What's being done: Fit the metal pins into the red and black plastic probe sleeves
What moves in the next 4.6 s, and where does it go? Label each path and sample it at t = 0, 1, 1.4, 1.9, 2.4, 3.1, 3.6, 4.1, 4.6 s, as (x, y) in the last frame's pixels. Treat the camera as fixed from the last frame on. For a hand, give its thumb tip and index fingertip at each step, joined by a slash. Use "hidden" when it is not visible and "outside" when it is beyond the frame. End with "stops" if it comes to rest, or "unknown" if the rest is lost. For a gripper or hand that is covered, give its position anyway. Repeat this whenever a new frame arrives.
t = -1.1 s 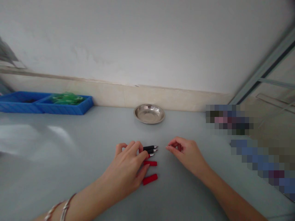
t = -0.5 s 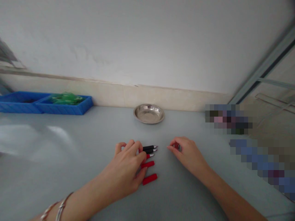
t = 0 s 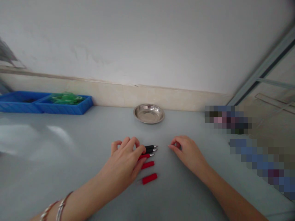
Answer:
red sleeve with clear barrel: (144, 157) (144, 157) (146, 156) (150, 158) (153, 155) (153, 154) (153, 153) stops
small conical metal tip: (151, 155) (152, 155) (154, 154) (158, 157) (161, 154) (162, 152) (162, 152) (163, 151) (164, 149)
left hand: (142, 157)/(144, 156) (140, 158)/(143, 157) (143, 157)/(144, 156) (148, 159)/(149, 162) (149, 158)/(149, 158) (149, 156)/(149, 159) (148, 156)/(149, 159) (149, 156)/(148, 159) (147, 156)/(147, 157)
right hand: (171, 146)/(172, 148) (172, 145)/(173, 145) (167, 143)/(167, 145) (158, 153)/(162, 165) (159, 152)/(162, 163) (159, 151)/(160, 155) (159, 152)/(161, 156) (158, 154)/(160, 152) (163, 149)/(163, 150)

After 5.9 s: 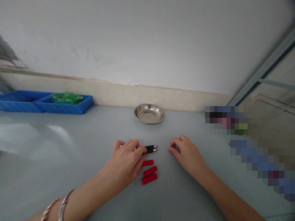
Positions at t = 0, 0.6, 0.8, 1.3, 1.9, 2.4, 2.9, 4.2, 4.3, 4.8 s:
black sleeve with clear barrel: (148, 151) (148, 153) (148, 154) (153, 153) (156, 155) (156, 153) (156, 154) (155, 152) stops
small conical metal tip: (155, 150) (156, 152) (156, 153) (162, 152) (164, 155) (164, 151) (164, 153) (164, 151) stops
left hand: (142, 156)/(146, 155) (140, 156)/(143, 153) (139, 158)/(142, 154) (144, 155)/(147, 154) (149, 156)/(150, 157) (147, 154)/(150, 156) (148, 156)/(150, 156) stops
right hand: (170, 147)/(171, 149) (170, 147)/(171, 148) (170, 147)/(170, 148) (161, 149)/(162, 152) (160, 150)/(168, 167) (161, 152)/(166, 157) (161, 150)/(168, 160) (162, 151)/(164, 151) (162, 147)/(163, 150) (161, 152)/(163, 151)

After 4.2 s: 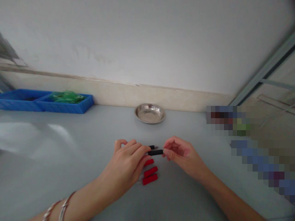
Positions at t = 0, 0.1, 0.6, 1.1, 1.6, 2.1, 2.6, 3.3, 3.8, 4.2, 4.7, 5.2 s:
black sleeve with clear barrel: (156, 152) (156, 152) (155, 152) (148, 153) (147, 155) stops
black sleeve with clear barrel: (151, 147) (151, 147) (151, 147) (151, 147) (151, 147) (151, 147) (151, 147) (149, 148) (151, 143) (156, 150) stops
small conical metal tip: (165, 152) (165, 151) (164, 150) (169, 150) (171, 150) (173, 150) (172, 149) (173, 149) hidden hidden hidden hidden
small conical metal tip: (156, 147) (156, 147) (156, 147) (156, 147) (156, 147) (156, 147) (156, 147) (157, 146) (160, 141) (165, 149) stops
left hand: (146, 156)/(151, 155) (146, 156)/(151, 154) (146, 156)/(150, 156) (142, 156)/(143, 155) (141, 155)/(142, 155) (140, 149)/(143, 146) (141, 152)/(144, 147) (139, 149)/(139, 149) (142, 145)/(143, 145) (145, 151)/(147, 150) (147, 152)/(148, 153) (147, 153)/(148, 154)
right hand: (163, 151)/(165, 151) (163, 148)/(164, 150) (162, 152)/(164, 151) (170, 152)/(167, 152) (172, 152)/(169, 155) (173, 152)/(168, 154) (172, 151)/(168, 153) (172, 151)/(169, 153) (166, 147)/(165, 146) (163, 148)/(167, 159) (163, 149)/(166, 156) (163, 148)/(167, 159)

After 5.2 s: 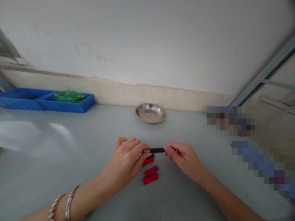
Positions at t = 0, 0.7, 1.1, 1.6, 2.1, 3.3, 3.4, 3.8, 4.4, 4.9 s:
black sleeve with clear barrel: (157, 150) (158, 153) (158, 152) (152, 144) (147, 149) (146, 146) stops
left hand: (148, 153)/(149, 153) (149, 155)/(150, 158) (148, 155)/(150, 156) (145, 149)/(144, 151) (142, 151)/(141, 149) (151, 159)/(152, 139) (150, 158)/(153, 140) (146, 154)/(151, 154) (146, 153)/(152, 154) (146, 154)/(150, 156)
right hand: (164, 148)/(168, 159) (164, 146)/(166, 149) (165, 149)/(166, 149) (170, 148)/(169, 147) (171, 150)/(166, 155) (170, 142)/(169, 137) (170, 142)/(169, 138) (171, 142)/(169, 139) (170, 142)/(169, 140) (171, 144)/(169, 144)

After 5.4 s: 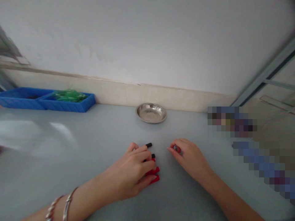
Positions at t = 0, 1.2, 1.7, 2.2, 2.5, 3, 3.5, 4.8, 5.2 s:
left hand: (155, 176)/(153, 177) (152, 188)/(148, 184) (150, 186)/(147, 183) (150, 185)/(148, 180) (151, 182)/(149, 178) (153, 180)/(150, 178) (155, 179)/(152, 178) stops

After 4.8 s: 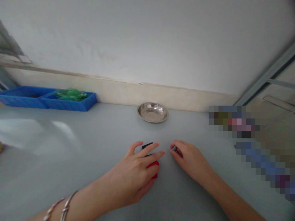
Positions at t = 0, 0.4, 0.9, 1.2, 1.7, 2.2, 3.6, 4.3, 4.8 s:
red sleeve with clear barrel: (154, 176) (154, 176) (154, 176) (154, 176) (153, 177) (153, 170) (154, 164) (155, 161) (156, 160)
left hand: (155, 177)/(154, 178) (156, 177)/(155, 178) (157, 176)/(155, 178) (156, 176)/(153, 177) (155, 179)/(151, 177) (155, 170)/(152, 172) (156, 165)/(154, 168) (156, 162)/(155, 166) (156, 163)/(155, 166)
right hand: (173, 151)/(171, 150) (173, 151)/(171, 151) (170, 152)/(170, 151) (172, 152)/(169, 151) (173, 151)/(168, 151) (163, 162)/(160, 163) (159, 165)/(155, 162) (160, 158)/(160, 166) (161, 161)/(160, 164)

